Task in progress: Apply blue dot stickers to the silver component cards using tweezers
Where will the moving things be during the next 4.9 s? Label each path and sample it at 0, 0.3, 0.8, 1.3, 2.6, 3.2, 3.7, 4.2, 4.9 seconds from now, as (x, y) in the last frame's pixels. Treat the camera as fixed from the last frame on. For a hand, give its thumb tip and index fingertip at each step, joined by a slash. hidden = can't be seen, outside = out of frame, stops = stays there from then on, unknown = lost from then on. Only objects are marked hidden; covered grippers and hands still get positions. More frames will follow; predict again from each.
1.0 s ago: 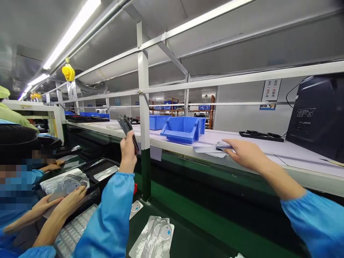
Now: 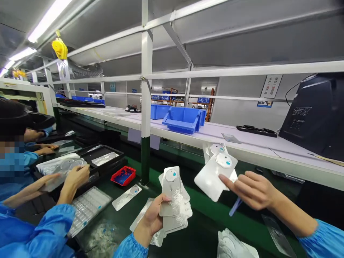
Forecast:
bunch of silver cards: (175, 199) (190, 211) (221, 235) outside outside outside outside outside outside
small bunch of silver cards: (217, 172) (218, 228) hidden hidden hidden hidden hidden hidden hidden
blue tweezers: (235, 206) outside outside outside outside outside outside outside hidden
left hand: (172, 199)/(173, 197) (191, 219)/(193, 211) (232, 250)/(224, 234) outside outside outside outside outside outside
right hand: (230, 180)/(219, 184) (232, 231)/(227, 237) outside/(241, 247) outside outside outside outside outside outside

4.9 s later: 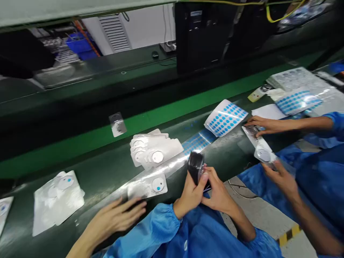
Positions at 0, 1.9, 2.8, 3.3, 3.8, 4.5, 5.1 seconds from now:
bunch of silver cards: (196, 167) (170, 175) (261, 86) (238, 112) hidden hidden hidden
blue tweezers: hidden hidden hidden hidden (174, 153) (198, 141) (194, 143)
silver component card: hidden (100, 170) (100, 170) (100, 170) (116, 173) (137, 171) (162, 169)
left hand: (209, 175)/(205, 167) (165, 180)/(171, 161) (159, 163)/(157, 157) (111, 178)/(114, 176) (125, 169)/(109, 166) unknown
right hand: (195, 187)/(197, 171) (175, 189)/(181, 174) (250, 103)/(255, 111) unknown

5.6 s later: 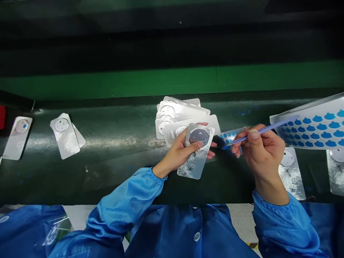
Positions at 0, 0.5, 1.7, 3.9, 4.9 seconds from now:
blue tweezers: (261, 132) (234, 125) (256, 129) (228, 131) (230, 129)
silver component card: (196, 151) (192, 155) (194, 153) (184, 154) (188, 147)
blue dot sticker: hidden (202, 142) (200, 142) hidden (194, 134)
left hand: (207, 144)/(206, 125) (208, 148)/(207, 129) (206, 140)/(202, 127) (187, 137)/(190, 134) (206, 138)/(193, 133)
right hand: (246, 132)/(238, 140) (217, 126)/(214, 134) (236, 128)/(226, 134) (217, 132)/(222, 129) (213, 131)/(211, 127)

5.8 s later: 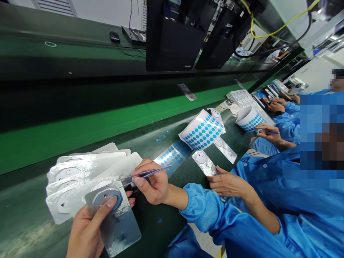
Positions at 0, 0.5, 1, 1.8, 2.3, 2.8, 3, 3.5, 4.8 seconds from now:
blue tweezers: (146, 173) (186, 142) (145, 175) (150, 184) (161, 175) (157, 170) (157, 166) (180, 146) (167, 156)
silver component card: (113, 217) (114, 217) (110, 216) (101, 242) outside (16, 179) hidden hidden hidden
silver component card: (114, 173) (114, 173) (114, 173) (114, 173) (114, 173) (114, 173) (114, 173) (119, 188) (112, 185)
blue dot sticker: (115, 198) hidden hidden (120, 206) (105, 212) (39, 145) hidden hidden hidden
left hand: (122, 193)/(121, 192) (125, 195)/(121, 193) (122, 195)/(113, 189) (122, 209)/(122, 200) (97, 227)/(109, 217) (25, 137)/(21, 146) (4, 114)/outside (104, 206)/(92, 191) (101, 191)/(86, 177)
right hand: (131, 184)/(130, 176) (186, 144)/(177, 145) (120, 178)/(127, 166) (133, 197)/(126, 200) (150, 183)/(144, 188) (148, 173)/(141, 177) (146, 170)/(139, 175) (173, 147)/(164, 148) (156, 165)/(160, 163)

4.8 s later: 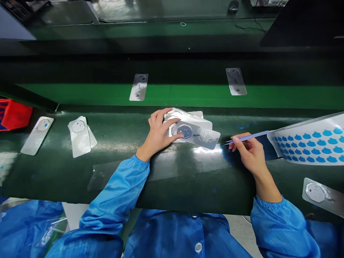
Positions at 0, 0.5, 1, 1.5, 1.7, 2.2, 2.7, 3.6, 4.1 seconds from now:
blue tweezers: (246, 138) (243, 137) (245, 135) (224, 135) (224, 137) (226, 136) (235, 143) (232, 155) hidden
silver component card: (196, 134) (166, 137) (185, 153) (192, 158) (192, 159) (195, 158) (193, 159) (185, 160) (101, 145)
left hand: (183, 135)/(179, 121) (153, 118)/(163, 115) (192, 146)/(200, 128) (203, 154)/(206, 142) (203, 153)/(204, 147) (205, 153)/(206, 146) (203, 148)/(203, 151) (196, 144)/(197, 145) (114, 128)/(99, 125)
right hand: (232, 139)/(231, 141) (229, 138)/(228, 142) (232, 137)/(232, 142) (210, 138)/(210, 144) (211, 139)/(212, 144) (209, 138)/(212, 144) (226, 139)/(223, 146) (216, 151)/(215, 150) unknown

